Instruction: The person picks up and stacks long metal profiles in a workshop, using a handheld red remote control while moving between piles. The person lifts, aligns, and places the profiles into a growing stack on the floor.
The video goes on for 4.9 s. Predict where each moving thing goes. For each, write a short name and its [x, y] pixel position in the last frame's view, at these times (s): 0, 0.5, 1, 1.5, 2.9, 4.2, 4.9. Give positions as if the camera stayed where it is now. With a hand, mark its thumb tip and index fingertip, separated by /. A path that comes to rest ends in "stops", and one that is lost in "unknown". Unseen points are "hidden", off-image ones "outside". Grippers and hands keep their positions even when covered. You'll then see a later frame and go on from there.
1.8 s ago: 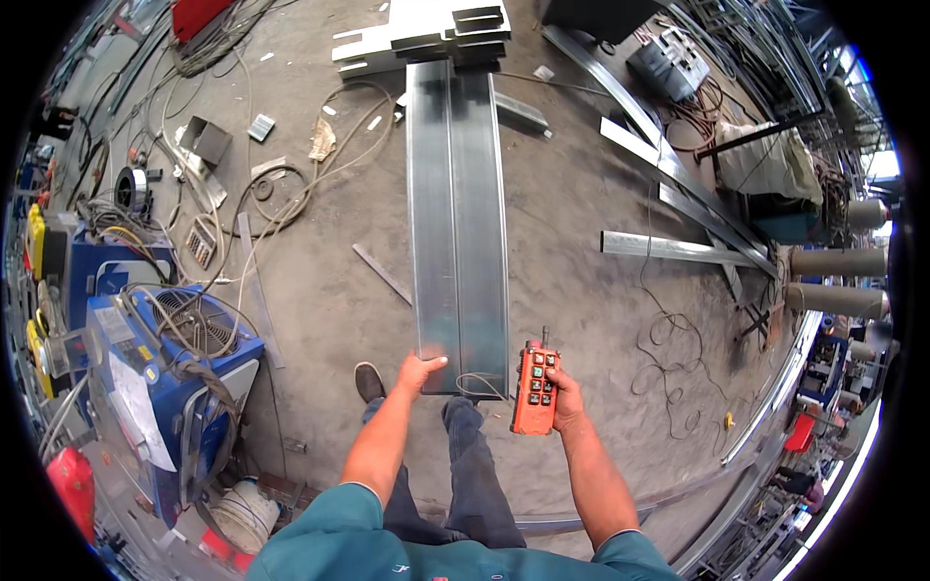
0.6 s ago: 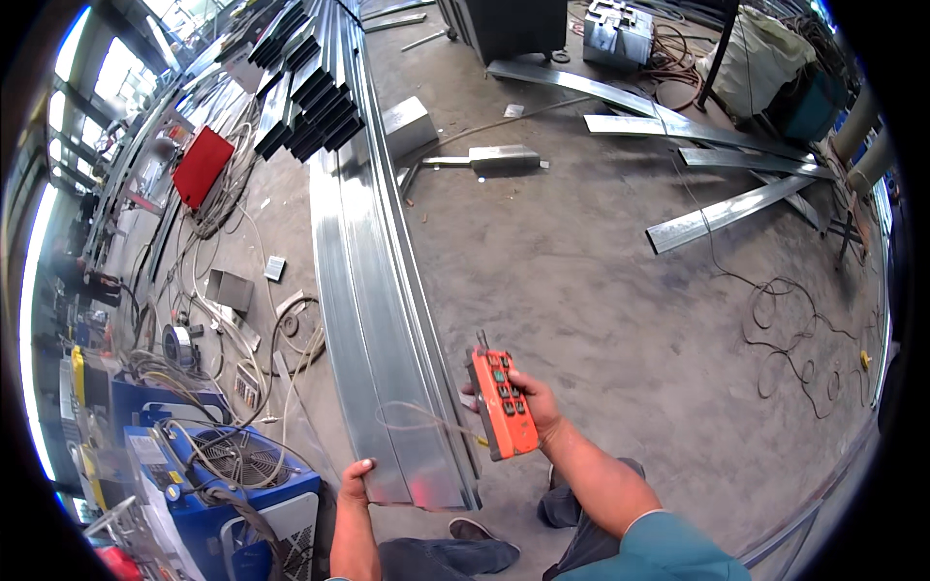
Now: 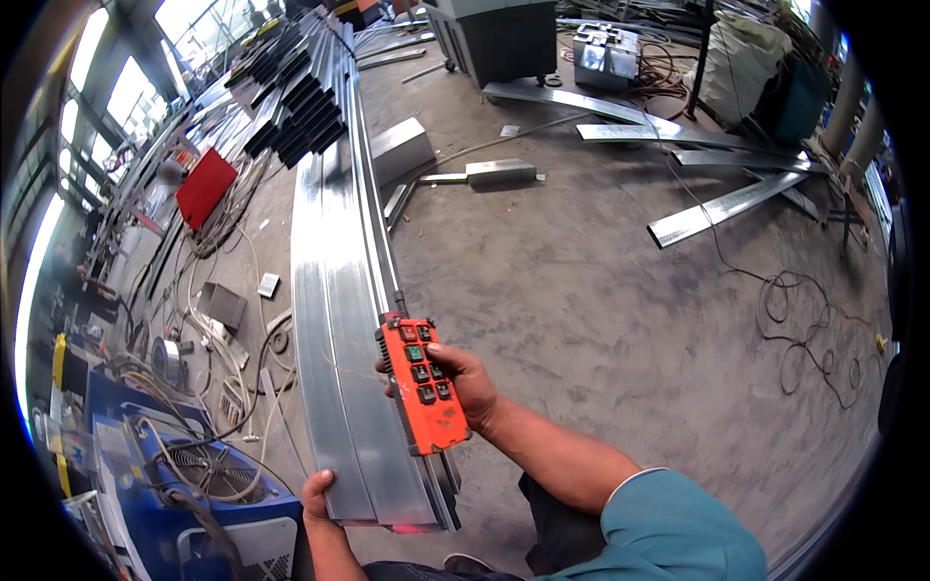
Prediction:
red remote control: [423, 385] [419, 406] [413, 446] [420, 464] [433, 395] [438, 379] [432, 380]
bundle of long metal profiles: [331, 211] [326, 221] [310, 242] [321, 257] [348, 216] [365, 246] [352, 233]
left hand: [326, 474]/[353, 454] [313, 490]/[344, 471] [292, 530]/[318, 493] [314, 546]/[340, 511] [335, 489]/[360, 470] [359, 467]/[380, 452] [355, 471]/[377, 455]
right hand: [432, 347]/[390, 343] [430, 366]/[383, 359] [426, 400]/[367, 398] [430, 418]/[380, 426] [442, 357]/[403, 363] [446, 352]/[420, 356] [428, 362]/[414, 360]

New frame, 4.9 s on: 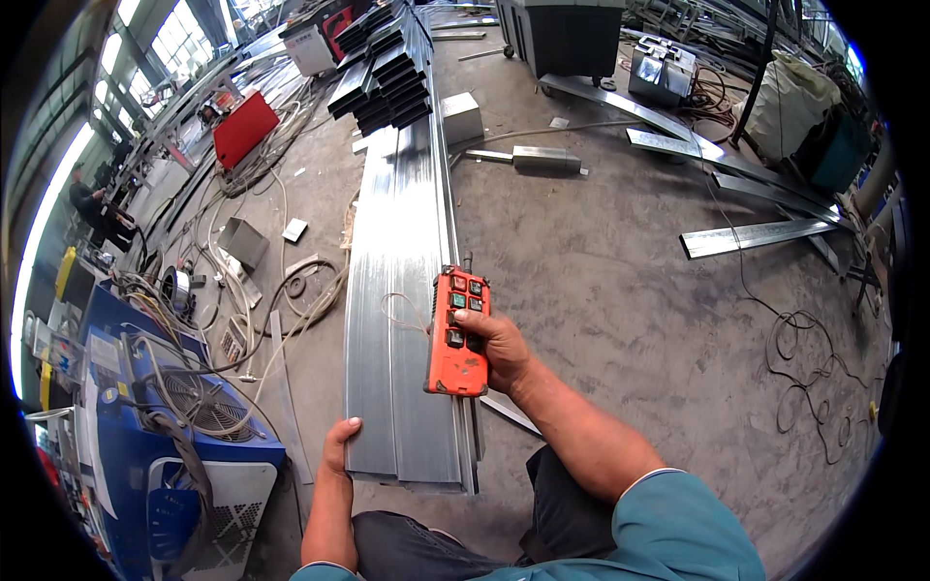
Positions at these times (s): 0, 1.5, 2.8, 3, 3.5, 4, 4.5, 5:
red remote control: [459, 333] [468, 261] [473, 253] [474, 253] [462, 254] [453, 263] stops
bundle of long metal profiles: [400, 182] [415, 130] [433, 135] [438, 135] [433, 133] [421, 142] stops
left hand: [355, 422]/[379, 410] [366, 325]/[384, 323] [387, 292]/[400, 292] [388, 291]/[400, 291] [374, 293]/[387, 293] [368, 301]/[381, 301] stops
right hand: [460, 314]/[444, 311] [491, 238]/[468, 234] [490, 236]/[479, 235] [491, 236]/[481, 234] [479, 237]/[468, 234] [470, 244]/[457, 243] [469, 245]/[455, 245] [477, 243]/[462, 241]

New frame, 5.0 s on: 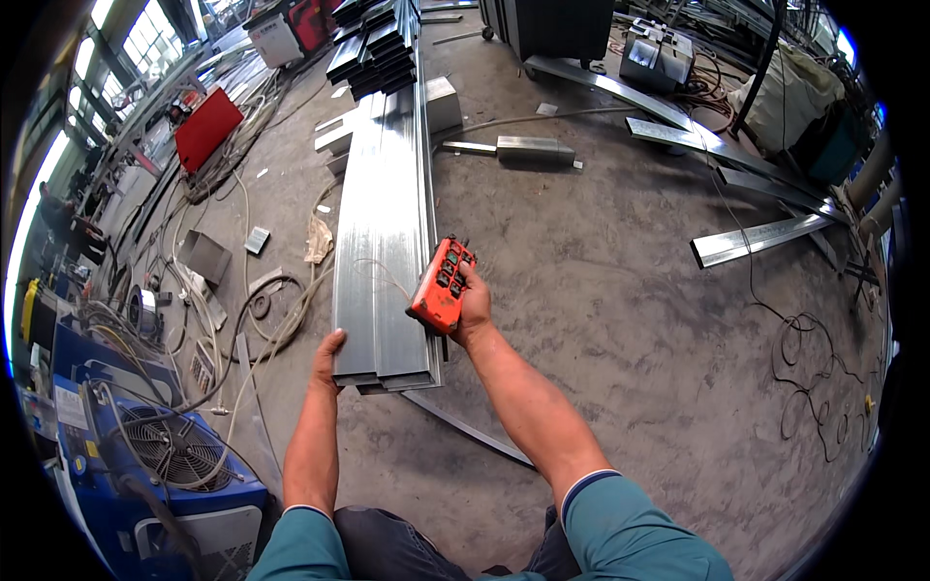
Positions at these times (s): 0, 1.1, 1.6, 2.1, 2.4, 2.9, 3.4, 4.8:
red remote control: [442, 286] [460, 269] [474, 267] [475, 264] [472, 266] [474, 266] [481, 264] [759, 443]
bundle of long metal profiles: [388, 138] [400, 125] [400, 128] [406, 120] [404, 119] [400, 121] [386, 141] [471, 96]
left hand: [340, 330]/[355, 326] [344, 311]/[361, 309] [348, 311]/[362, 306] [351, 306]/[364, 303] [351, 305]/[363, 302] [354, 302]/[365, 299] [358, 300]/[369, 295] [114, 430]/[131, 418]
right hand: [463, 260]/[444, 260] [484, 246]/[469, 246] [493, 237]/[472, 238] [492, 229]/[469, 237] [487, 231]/[467, 237] [491, 230]/[468, 234] [500, 226]/[469, 224] [805, 292]/[746, 306]

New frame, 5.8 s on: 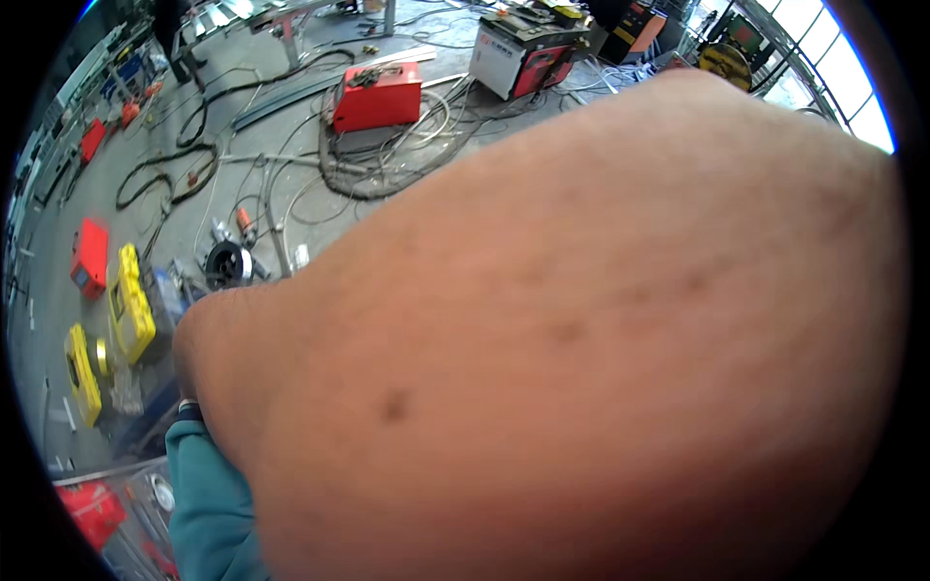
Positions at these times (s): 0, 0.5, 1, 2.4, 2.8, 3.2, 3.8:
red remote control: [576, 411] [583, 291] [597, 225] [671, 118] [662, 122] [634, 122] [573, 111]
black lifting sling: [633, 158] [633, 158] [633, 158] [644, 162] [624, 178] [612, 178] [612, 178]
yellow crane hook block: [722, 65] [722, 65] [722, 65] [731, 104] [731, 120] stops
left hand: [589, 546]/[651, 414] [591, 56]/[596, 53] [567, 96]/[566, 101] [685, 115]/[683, 118] [653, 121]/[657, 125] [644, 112]/[641, 127] [584, 119]/[572, 132]
right hand: [572, 400]/[559, 393] [605, 286]/[596, 274] [623, 233]/[615, 221] [673, 111]/[681, 127] [663, 114]/[673, 134] [644, 129]/[643, 138] [573, 100]/[570, 123]

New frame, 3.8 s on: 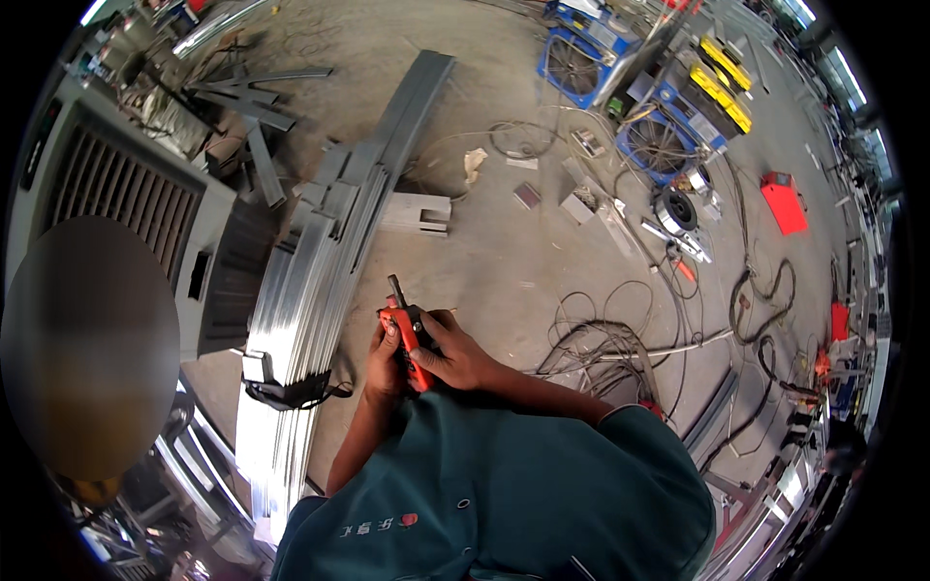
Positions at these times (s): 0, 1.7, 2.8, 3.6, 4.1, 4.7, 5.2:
red remote control: [408, 346] [488, 276] [485, 281] [490, 273] [465, 257] [434, 226] [463, 283]
short metal tube offcut: hidden [543, 213] [405, 204] [405, 204] hidden hidden hidden
short metal tube offcut: hidden hidden [313, 190] [407, 197] stops
left hand: [389, 324]/[407, 310] [467, 265]/[499, 269] [459, 267]/[491, 262] [465, 264]/[493, 255] [440, 251]/[458, 249] [271, 339]/[257, 358] [269, 372]/[249, 386]
right hand: [415, 353]/[416, 311] [542, 202]/[541, 202] [338, 195]/[317, 187] [424, 191]/[395, 184] [428, 214]/[422, 214] [421, 211]/[420, 220] [449, 263]/[451, 277]

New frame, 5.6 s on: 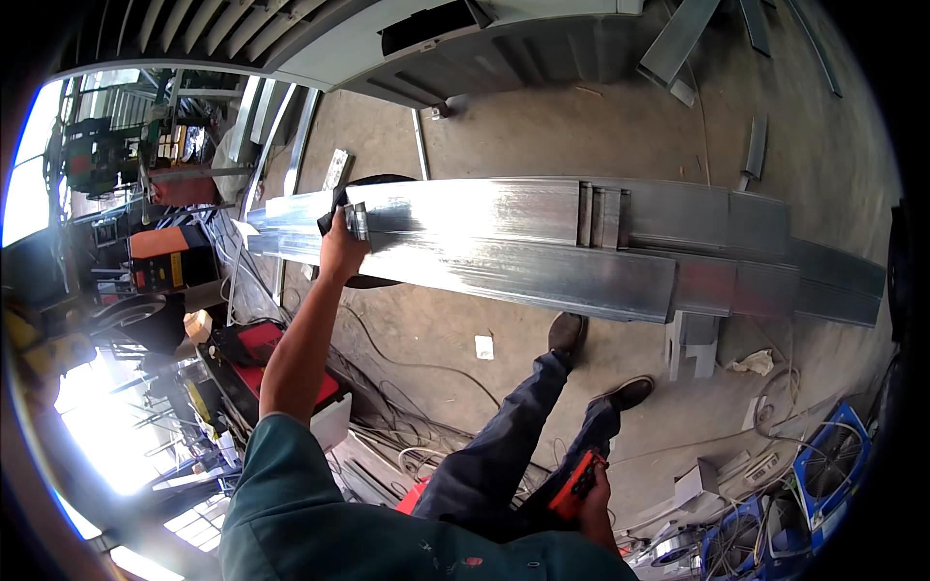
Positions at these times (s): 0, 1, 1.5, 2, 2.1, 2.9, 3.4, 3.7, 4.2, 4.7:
red remote control: [577, 484] [586, 498] [595, 507] [600, 506] [606, 502] [662, 495] [565, 532] [528, 515] [528, 511] [498, 494]
black lifting sling: [334, 218] [334, 218] [334, 218] [334, 218] [334, 218] [334, 218] [375, 233] [390, 262] [396, 242] [396, 226]
short metal tube offcut: [353, 222] [692, 375] [694, 329] stops
left hand: [365, 244]/[345, 212] [665, 379]/[674, 363] [668, 333]/[675, 313] [651, 330]/[650, 316] [636, 345]/[639, 332] [438, 394]/[433, 364] [355, 239]/[354, 233] [365, 344]/[366, 348] [364, 264]/[356, 259] [225, 230]/[248, 194]
right hand: [604, 463]/[591, 457] [612, 480]/[597, 476] [620, 493]/[603, 488] [628, 487]/[609, 482] [635, 485]/[617, 479] [693, 480]/[680, 470] [593, 529]/[589, 517] [562, 509]/[555, 492] [564, 503]/[553, 486] [547, 504]/[533, 477]

